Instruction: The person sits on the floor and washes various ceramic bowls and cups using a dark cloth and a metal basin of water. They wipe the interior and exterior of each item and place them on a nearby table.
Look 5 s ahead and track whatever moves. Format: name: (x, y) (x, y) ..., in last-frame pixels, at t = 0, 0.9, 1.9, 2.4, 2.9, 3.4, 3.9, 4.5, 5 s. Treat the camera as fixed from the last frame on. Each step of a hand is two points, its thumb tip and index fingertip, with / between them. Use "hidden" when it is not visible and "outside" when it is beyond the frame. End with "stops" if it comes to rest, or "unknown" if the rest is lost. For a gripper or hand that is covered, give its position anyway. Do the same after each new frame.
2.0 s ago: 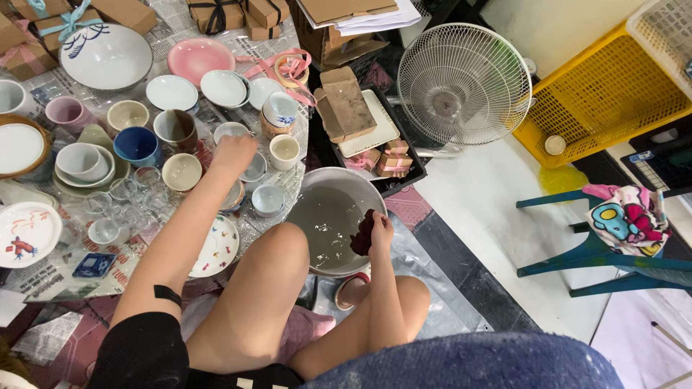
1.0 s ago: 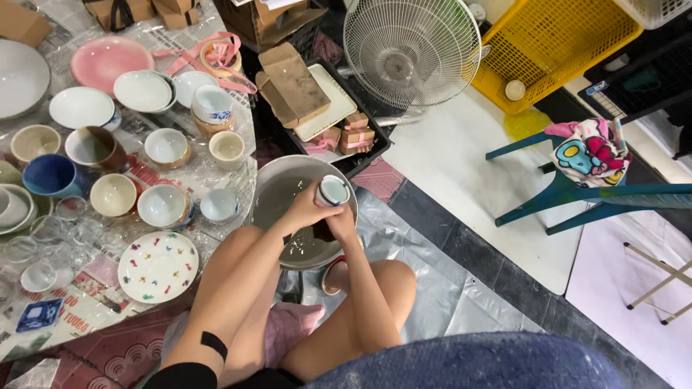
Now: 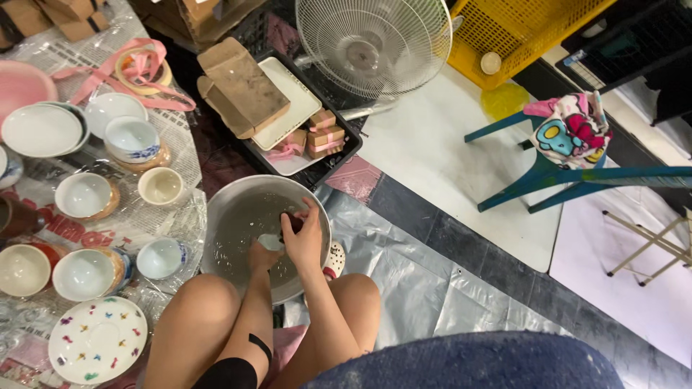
dark maroon cloth: (291, 226) (300, 239) (281, 242) (271, 265) (295, 226) (274, 251) (276, 231) (284, 241) (306, 240)
small white cup with blue stripes: (269, 244) (261, 222) (269, 227) (273, 228) (254, 213) (280, 213) (262, 204) (264, 211) (96, 224)
left hand: (288, 246)/(260, 235) (266, 241)/(255, 204) (268, 244)/(271, 204) (261, 246)/(275, 216) (269, 219)/(253, 194) (294, 229)/(276, 199) (257, 201)/(248, 200) (277, 217)/(245, 195) (130, 235)/(65, 203)
right hand: (283, 218)/(304, 199) (302, 222)/(314, 209) (279, 227)/(278, 209) (267, 232)/(265, 233) (315, 207)/(311, 197) (309, 210)/(291, 200) (284, 214)/(286, 203) (291, 219)/(290, 216) (314, 215)/(312, 212)

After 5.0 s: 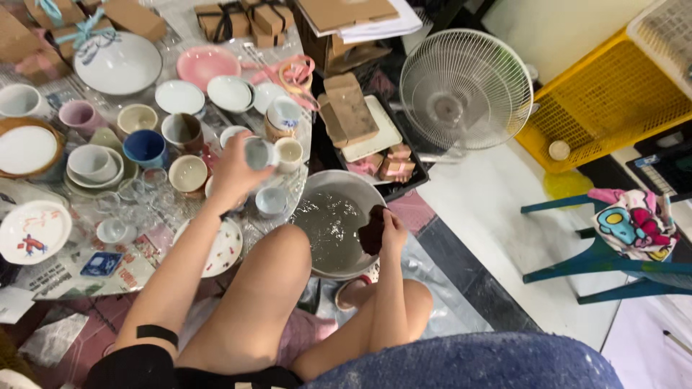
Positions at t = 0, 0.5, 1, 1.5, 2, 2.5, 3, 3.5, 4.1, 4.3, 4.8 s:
dark maroon cloth: (372, 231) (361, 233) (363, 233) (365, 229) (372, 237) (375, 230) (377, 231) (353, 238) (353, 235) (350, 236) (345, 242)
small white cup with blue stripes: (259, 153) (256, 171) stops
small white cup with blue floral pattern: (271, 201) (271, 201) (271, 201) (271, 201) (299, 214) (319, 223) (334, 230) (341, 216) (343, 212) (350, 216) (357, 214)
left hand: (274, 168)/(250, 134) (261, 187)/(245, 157) (271, 221)/(262, 184) (274, 210)/(279, 165) (342, 220)/(332, 197) (331, 266)/(319, 243) (344, 243)/(324, 218) (339, 235)/(336, 206) (334, 229)/(343, 195) (338, 228)/(351, 200) (342, 225)/(357, 197)
right hand: (385, 212)/(383, 210) (377, 213)/(375, 212) (379, 213)/(378, 212) (382, 213)/(380, 211) (391, 214)/(391, 215) (390, 210)/(391, 210) (389, 211)/(390, 212) (362, 217)/(368, 214) (362, 217)/(371, 208) (354, 219)/(362, 204) (355, 213)/(355, 209)

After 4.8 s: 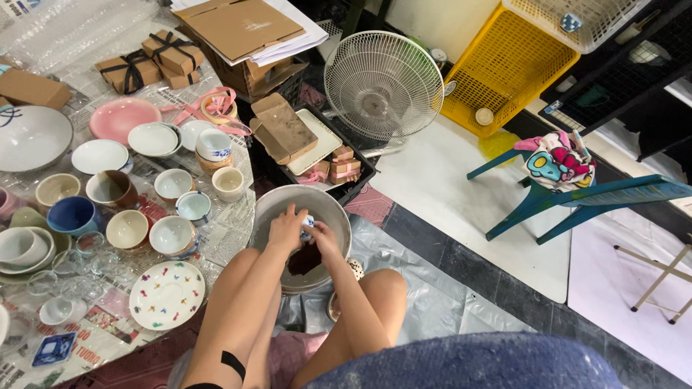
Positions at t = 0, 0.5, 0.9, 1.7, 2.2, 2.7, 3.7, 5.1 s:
dark maroon cloth: (304, 257) (309, 253) (319, 233) (315, 232) (318, 243) (308, 244) (324, 240) (322, 243)
small white cup with blue floral pattern: (307, 227) (311, 226) (307, 229) (308, 224) (304, 212) (310, 217) (255, 216) (217, 226)
left hand: (297, 241)/(305, 210) (305, 246)/(310, 211) (307, 250)/(303, 215) (300, 233)/(310, 209) (309, 229)/(294, 196) (314, 214)/(305, 207) (255, 236)/(256, 202) (198, 262)/(175, 211)
right hand: (307, 226)/(306, 222) (322, 217)/(318, 218) (319, 218)/(322, 217) (303, 231)/(306, 234) (322, 222)/(328, 221) (328, 213)/(317, 210) (340, 214)/(333, 219) (331, 225)/(335, 222)

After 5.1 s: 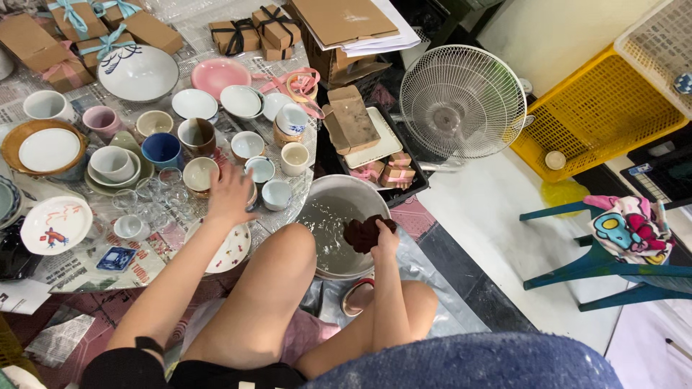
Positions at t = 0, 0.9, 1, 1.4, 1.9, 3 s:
dark maroon cloth: (365, 233) (365, 228) (369, 228) (384, 230) (387, 226) (373, 237)
small tan bowl with white interior: (248, 194) (320, 176) (352, 189) hidden hidden (363, 219)
left hand: (256, 218)/(249, 168) (330, 198)/(310, 157) (358, 210)/(345, 178) (334, 246)/(328, 222) (338, 258)/(320, 236) (355, 238)/(361, 203)
right hand: (379, 219)/(383, 217) (382, 213)/(385, 213) (384, 214)/(388, 214) (393, 216)/(402, 216) (390, 218)/(399, 216) (372, 220)/(380, 214)

